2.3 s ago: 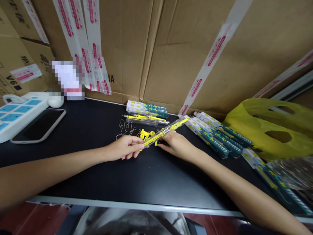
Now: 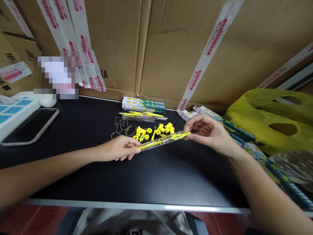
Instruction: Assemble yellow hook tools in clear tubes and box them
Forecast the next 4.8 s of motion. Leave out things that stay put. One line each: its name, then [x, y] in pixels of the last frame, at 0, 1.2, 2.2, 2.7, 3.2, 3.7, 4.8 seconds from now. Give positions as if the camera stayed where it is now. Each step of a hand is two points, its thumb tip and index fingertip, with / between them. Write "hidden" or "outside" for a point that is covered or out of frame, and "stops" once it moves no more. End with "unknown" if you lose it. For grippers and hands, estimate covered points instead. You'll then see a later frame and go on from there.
clear tube with yellow hook mechanism: [162, 141] [159, 133] [160, 134] [160, 135] [162, 134] [161, 136] [162, 139]
yellow flanged sleeve: hidden hidden hidden [185, 127] [191, 121] [190, 123] [187, 130]
right hand: [189, 137]/[189, 127] [176, 127]/[173, 126] [171, 135]/[177, 133] [177, 128]/[182, 127] [192, 121]/[190, 117] [190, 123]/[189, 119] [187, 126]/[189, 126]

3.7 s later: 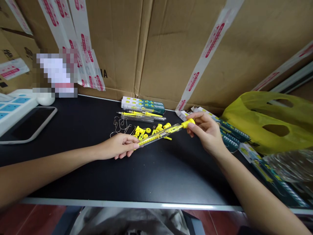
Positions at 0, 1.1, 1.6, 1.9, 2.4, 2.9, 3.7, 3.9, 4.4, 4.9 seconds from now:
yellow flanged sleeve: [189, 123] [186, 130] [187, 130] [188, 129] [188, 133] [188, 133] [187, 134] [186, 133] stops
right hand: [188, 123]/[188, 119] [185, 126]/[187, 126] [186, 134]/[185, 125] [190, 128]/[188, 128] [189, 124]/[190, 139] [189, 123]/[188, 138] [187, 126]/[188, 141] [186, 126]/[187, 142] [188, 127]/[187, 132] [187, 130]/[184, 126]

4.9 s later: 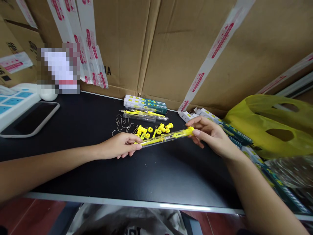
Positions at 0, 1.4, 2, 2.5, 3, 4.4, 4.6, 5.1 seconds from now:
clear tube with yellow hook mechanism: [164, 138] [165, 138] [165, 139] [165, 139] [164, 140] [160, 136] [159, 137] [157, 139]
yellow flanged sleeve: [189, 132] [191, 131] [190, 133] [191, 134] [190, 135] [181, 129] [179, 130] [174, 133]
right hand: [191, 131]/[188, 127] [191, 130]/[193, 130] [191, 131]/[193, 135] [192, 127]/[194, 140] [190, 129]/[191, 142] [185, 126]/[182, 132] [182, 128]/[179, 132] [177, 131]/[175, 135]

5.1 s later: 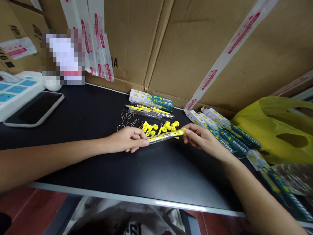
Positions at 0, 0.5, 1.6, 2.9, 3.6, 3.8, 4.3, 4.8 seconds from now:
clear tube with yellow hook mechanism: [163, 136] [169, 132] [170, 136] [170, 133] [170, 133] stops
yellow flanged sleeve: [181, 132] [197, 125] [198, 133] [198, 128] [197, 130] [198, 130] [196, 131] [192, 132]
left hand: [149, 143]/[146, 144] [147, 139]/[147, 138] [148, 143]/[147, 139] [148, 140]/[147, 137] stops
right hand: [185, 130]/[182, 134] [200, 123]/[197, 128] [198, 123]/[194, 140] [199, 128]/[197, 124] [200, 126]/[197, 127] [200, 124]/[200, 129] [198, 123]/[200, 131] [196, 129]/[193, 130]

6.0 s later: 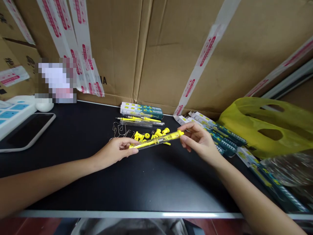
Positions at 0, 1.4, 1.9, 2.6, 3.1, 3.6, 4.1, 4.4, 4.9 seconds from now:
yellow flanged sleeve: [178, 134] [180, 133] [178, 130] [178, 131] [178, 133] [179, 139] stops
left hand: [138, 150]/[140, 145] [136, 144]/[138, 143] [136, 143]/[137, 142] [136, 143]/[138, 142] [136, 144]/[138, 142] [137, 146]/[138, 144] stops
right hand: [180, 137]/[180, 132] [187, 131]/[184, 129] [167, 138]/[167, 136] [173, 138]/[175, 138] [170, 139]/[173, 135] [187, 142]/[187, 137] [185, 144]/[185, 140] [185, 141]/[184, 141] [184, 139]/[185, 145]

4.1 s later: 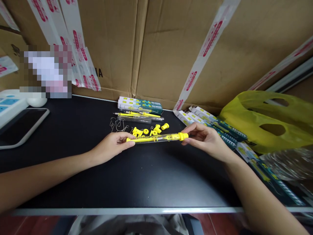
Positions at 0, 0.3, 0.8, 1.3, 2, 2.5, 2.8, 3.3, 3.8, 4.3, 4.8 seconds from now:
right hand: [185, 140]/[185, 136] [185, 137]/[184, 137] [184, 134]/[185, 141] [186, 133]/[185, 143] [186, 133]/[183, 140] [184, 134]/[183, 139] [186, 131]/[184, 144] [185, 133]/[183, 139] [185, 132]/[184, 141] [183, 135]/[179, 137] [182, 141]/[180, 135]

